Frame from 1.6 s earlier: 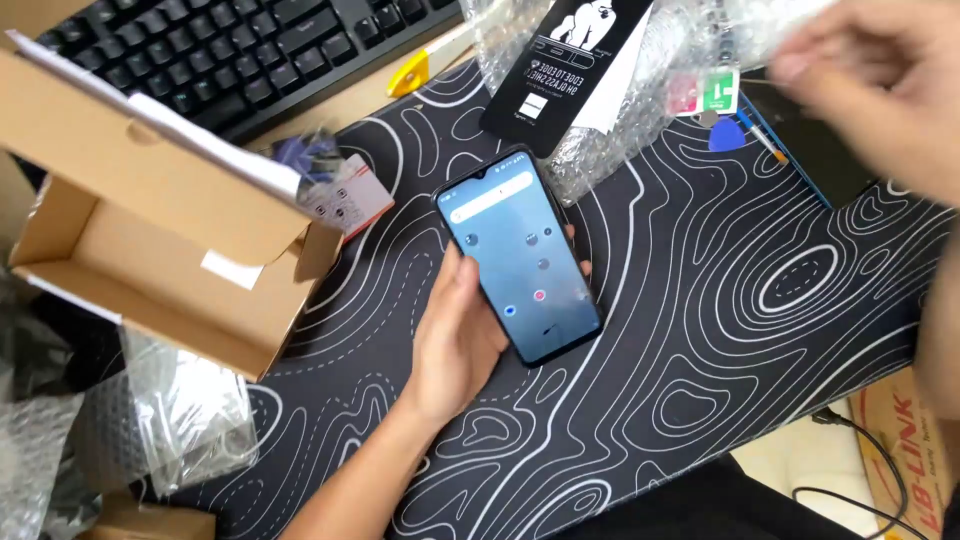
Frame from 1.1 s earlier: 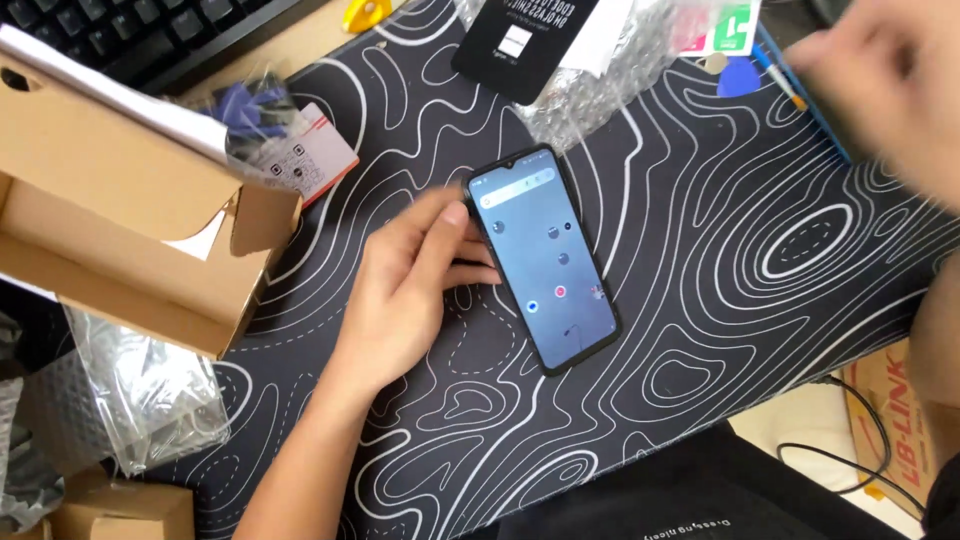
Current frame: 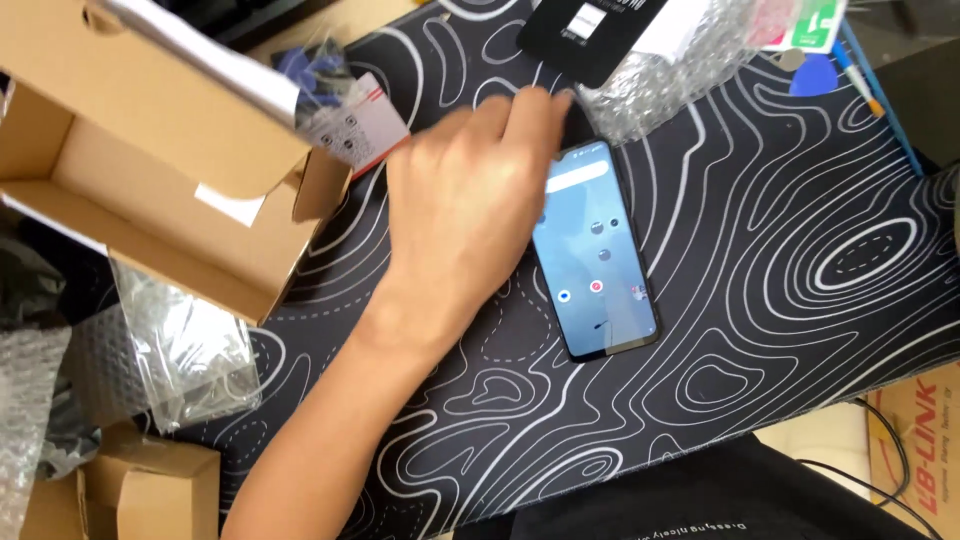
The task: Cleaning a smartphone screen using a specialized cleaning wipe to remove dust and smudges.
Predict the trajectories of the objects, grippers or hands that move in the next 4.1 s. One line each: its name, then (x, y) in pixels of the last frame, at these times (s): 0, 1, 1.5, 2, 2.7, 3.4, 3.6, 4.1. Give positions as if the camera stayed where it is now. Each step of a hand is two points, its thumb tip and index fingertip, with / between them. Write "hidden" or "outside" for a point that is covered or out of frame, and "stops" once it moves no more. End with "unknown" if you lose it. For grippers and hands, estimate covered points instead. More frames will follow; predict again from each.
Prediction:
green and pink wipe packet: (795, 23) (780, 38) (769, 49) (567, 132) (548, 169) (552, 132) (538, 147) (566, 120)

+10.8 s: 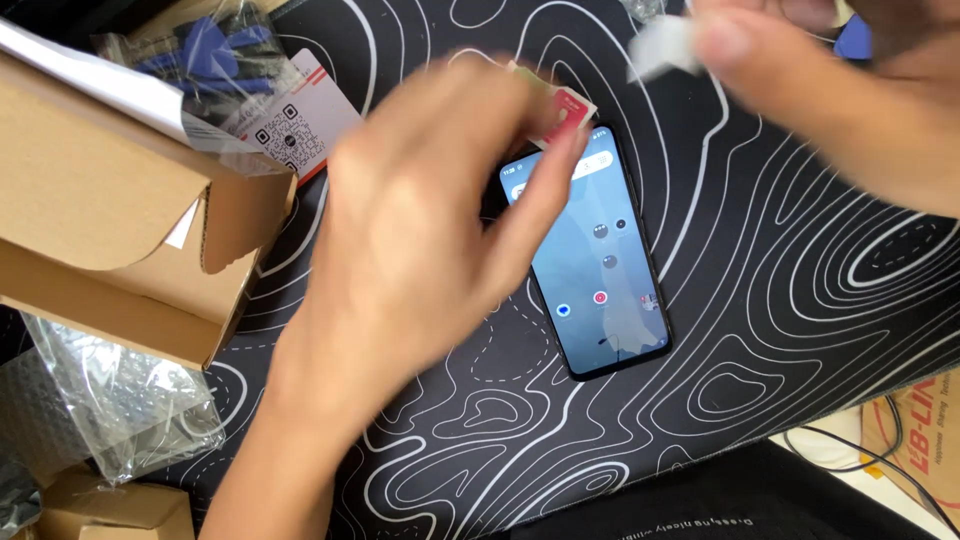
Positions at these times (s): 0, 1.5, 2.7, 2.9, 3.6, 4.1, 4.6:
green and pink wipe packet: (555, 108) (532, 127) stops
small white cleaning wipe: (662, 48) (586, 216) (568, 233) (568, 246) (577, 243) (567, 256) (568, 252)
left hand: (572, 119)/(546, 143) (561, 232)/(539, 241) (559, 267)/(552, 269) (544, 255)/(532, 266) (569, 297)/(550, 255) (569, 315)/(557, 261) (559, 319)/(559, 256)
right hand: (711, 22)/(718, 58) (622, 205)/(636, 215) (575, 210)/(587, 197) (599, 246)/(596, 229) (625, 270)/(590, 254) (638, 314)/(580, 247) (653, 312)/(567, 251)

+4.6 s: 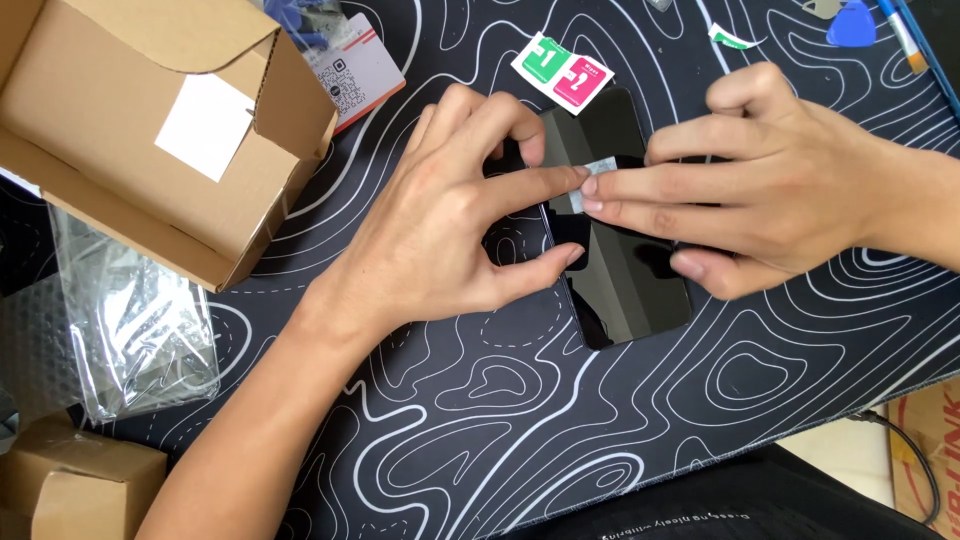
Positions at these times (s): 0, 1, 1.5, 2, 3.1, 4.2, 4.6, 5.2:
small white cleaning wipe: (593, 185) (601, 294) (585, 237) (590, 330) (549, 219) (569, 156) (558, 223) (627, 160)
left hand: (582, 246)/(586, 178) (504, 210)/(480, 179) (500, 211)/(478, 169) (489, 202)/(468, 166) (457, 176)/(449, 162) (594, 371)/(609, 327) (596, 393)/(612, 325) (570, 347)/(569, 306)
right hand: (676, 254)/(590, 197) (721, 358)/(608, 316) (682, 314)/(572, 241) (684, 402)/(583, 335) (640, 294)/(540, 229) (646, 218)/(564, 158) (638, 279)/(547, 220) (701, 237)/(618, 164)

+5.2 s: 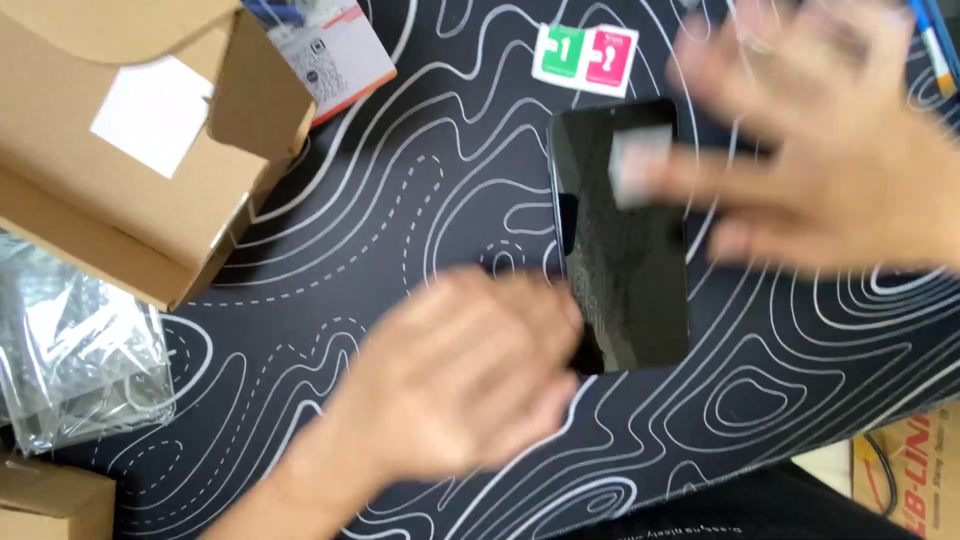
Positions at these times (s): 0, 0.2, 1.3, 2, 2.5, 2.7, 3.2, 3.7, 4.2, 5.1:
small white cleaning wipe: (641, 165) (616, 163) (655, 147) (645, 287) (623, 264) (623, 257) (579, 178) (551, 201) (634, 110) (652, 124)
left hand: (578, 380)/(576, 331) (595, 356)/(564, 267) (600, 375)/(580, 269) (595, 378)/(545, 240) (567, 334)/(502, 197) (567, 326)/(504, 206) (565, 320)/(503, 216) (562, 313)/(499, 212) (562, 316)/(503, 218) (507, 503)/(500, 411)
right hand: (716, 254)/(631, 169) (694, 264)/(611, 166) (746, 249)/(644, 149) (760, 375)/(636, 289) (740, 338)/(609, 238) (753, 350)/(631, 262) (700, 276)/(582, 180) (651, 300)/(550, 200) (734, 228)/(650, 113) (704, 137)/(656, 114)

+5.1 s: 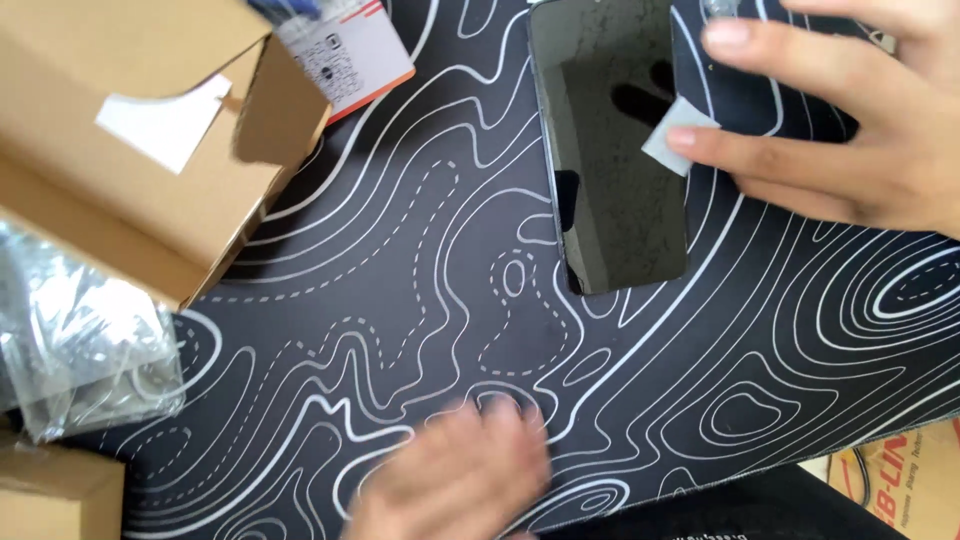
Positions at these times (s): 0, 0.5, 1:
small white cleaning wipe: (679, 137) (706, 152) hidden
left hand: (521, 507)/(516, 418) (629, 500)/(567, 355) outside
right hand: (731, 153)/(685, 128) (739, 142)/(722, 128) unknown

